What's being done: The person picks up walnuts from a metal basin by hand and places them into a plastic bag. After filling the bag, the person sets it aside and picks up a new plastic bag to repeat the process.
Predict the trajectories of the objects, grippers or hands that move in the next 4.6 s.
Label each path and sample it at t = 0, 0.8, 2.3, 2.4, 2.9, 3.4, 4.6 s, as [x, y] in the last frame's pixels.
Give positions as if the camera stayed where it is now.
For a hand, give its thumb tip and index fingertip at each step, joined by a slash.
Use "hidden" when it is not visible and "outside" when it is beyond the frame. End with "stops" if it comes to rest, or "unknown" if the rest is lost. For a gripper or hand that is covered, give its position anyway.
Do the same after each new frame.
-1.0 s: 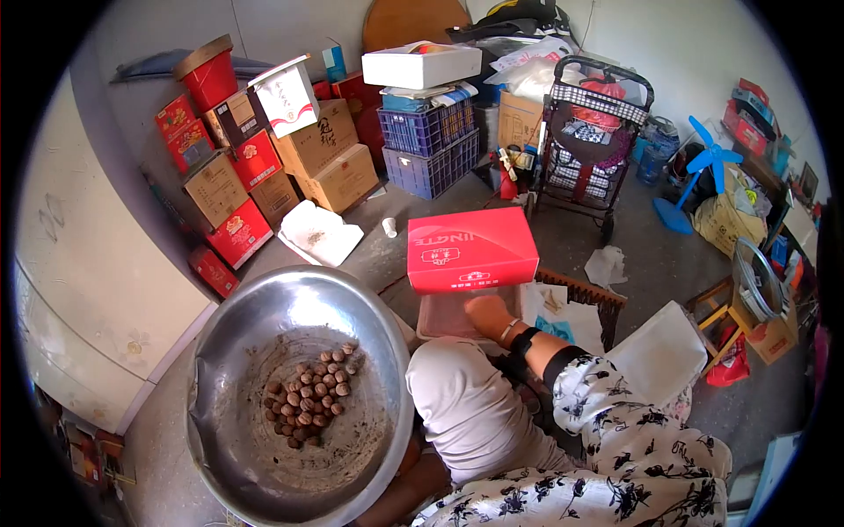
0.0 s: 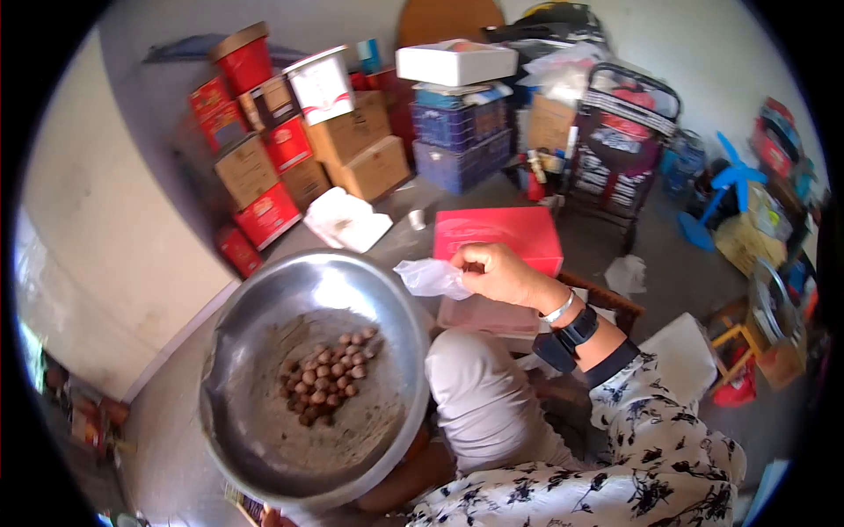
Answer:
small clear plastic bag: [430, 278] [288, 434] [336, 448] [338, 448] [338, 451] [338, 456] [333, 458]
handful of brown walnuts: hidden hidden hidden hidden [319, 384] [321, 449] [337, 458]
left hand: outside/[273, 523] [284, 443]/[288, 447] [312, 457]/[307, 447] stops
right hand: [461, 274]/[457, 269] [304, 426]/[300, 421] [363, 372]/[363, 371] [363, 372]/[361, 371] [321, 385]/[320, 380] [330, 452]/[314, 445] [367, 352]/[363, 346]

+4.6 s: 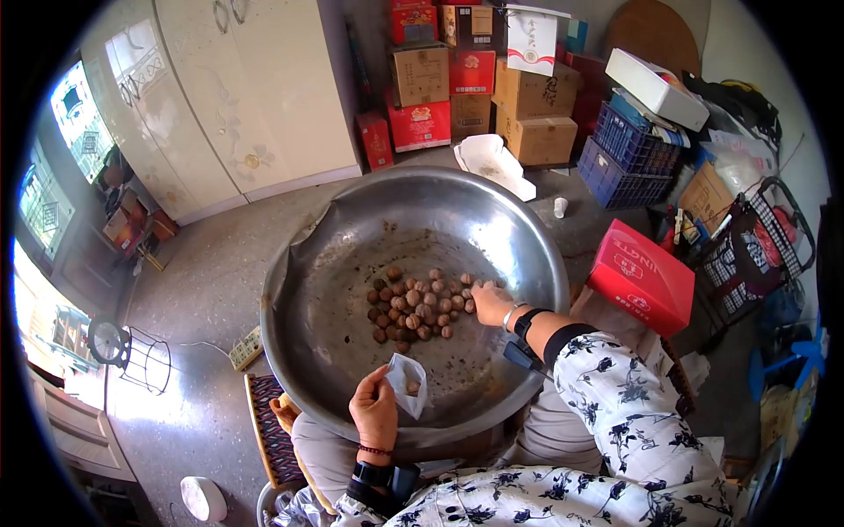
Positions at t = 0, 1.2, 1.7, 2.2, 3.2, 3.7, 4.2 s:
handful of brown walnuts: hidden [417, 322] [421, 340] [408, 380] hidden hidden hidden
right hand: [482, 302]/[480, 295] [418, 331]/[410, 319] [415, 357]/[406, 344] [404, 370]/[396, 353] [490, 292]/[477, 284] [485, 292]/[477, 283] [470, 291]/[469, 281]

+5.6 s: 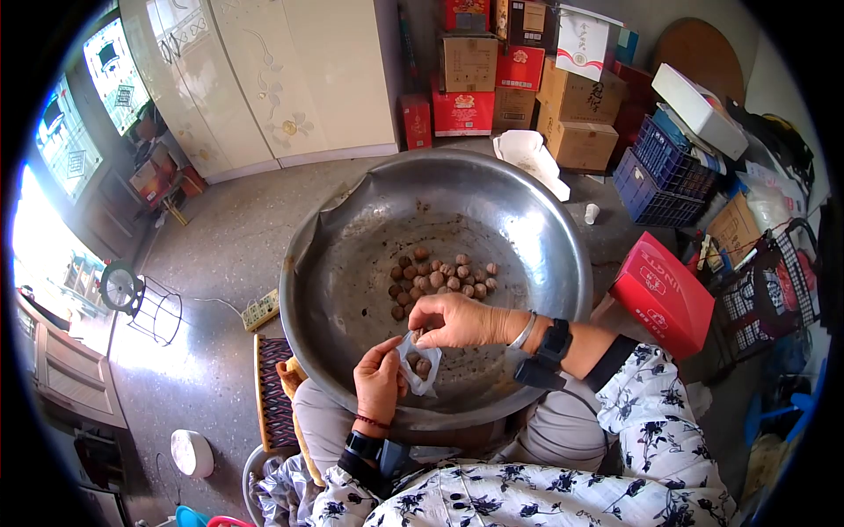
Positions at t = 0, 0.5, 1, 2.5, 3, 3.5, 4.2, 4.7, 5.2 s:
handful of brown walnuts: hidden hidden hidden hidden [463, 312] [439, 302] hidden hidden hidden
right hand: [422, 341]/[414, 326] [424, 348]/[439, 341] [427, 342]/[433, 341] [474, 317]/[467, 314] [476, 316]/[470, 309] [433, 307]/[439, 298] [475, 269]/[477, 264] [495, 295]/[482, 284] [495, 291]/[488, 279]

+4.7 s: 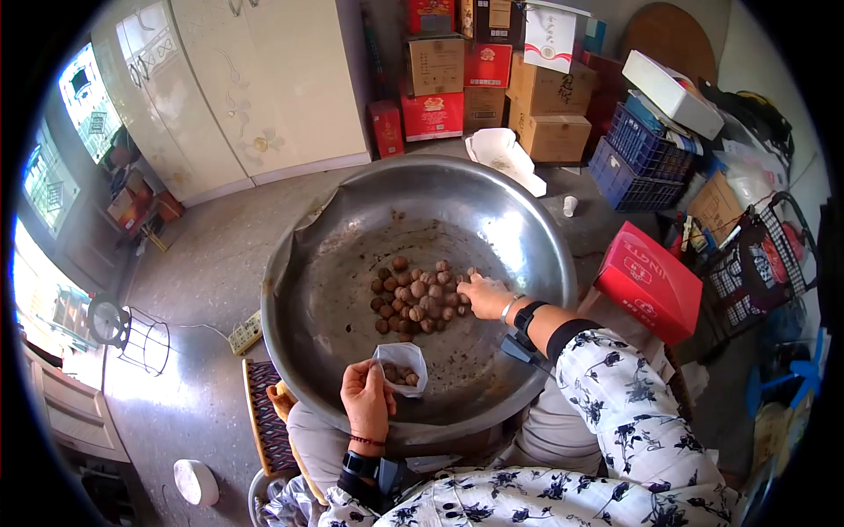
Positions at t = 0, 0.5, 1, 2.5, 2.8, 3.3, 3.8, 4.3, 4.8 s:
handful of brown walnuts: hidden hidden hidden [411, 333] [400, 347] [405, 373] [401, 374] [399, 374] hidden
right hand: [477, 300]/[463, 289] [477, 295]/[469, 284] [480, 299]/[471, 288] [409, 338]/[405, 330] [402, 348]/[400, 336] [441, 289]/[444, 286] [445, 301]/[444, 292] [428, 306]/[427, 293] [417, 302]/[420, 290]

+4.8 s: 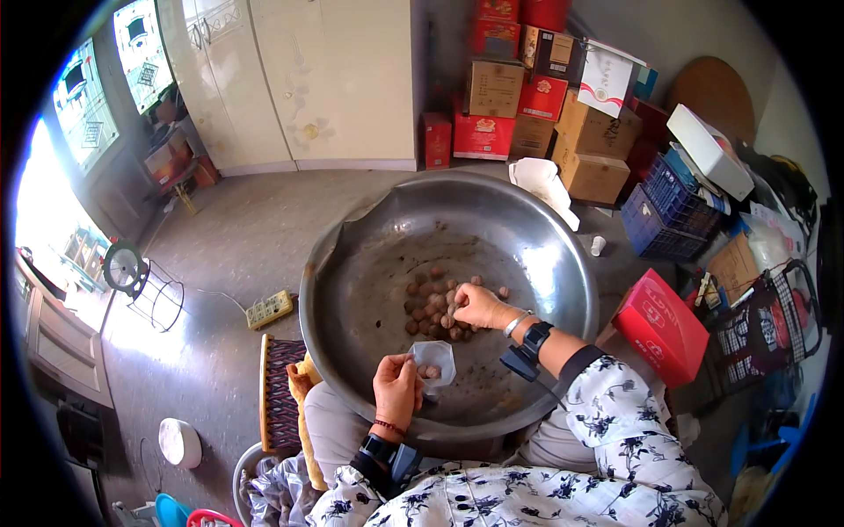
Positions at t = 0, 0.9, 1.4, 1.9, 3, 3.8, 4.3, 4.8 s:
handful of brown walnuts: hidden hidden hidden [437, 319] hidden [449, 299] [423, 366] hidden
right hand: [454, 309]/[458, 299] [453, 303]/[458, 297] [444, 320]/[454, 313] [434, 317]/[443, 312] [456, 297]/[454, 283] [447, 297]/[449, 286] [430, 343]/[426, 324] [448, 295]/[447, 288]

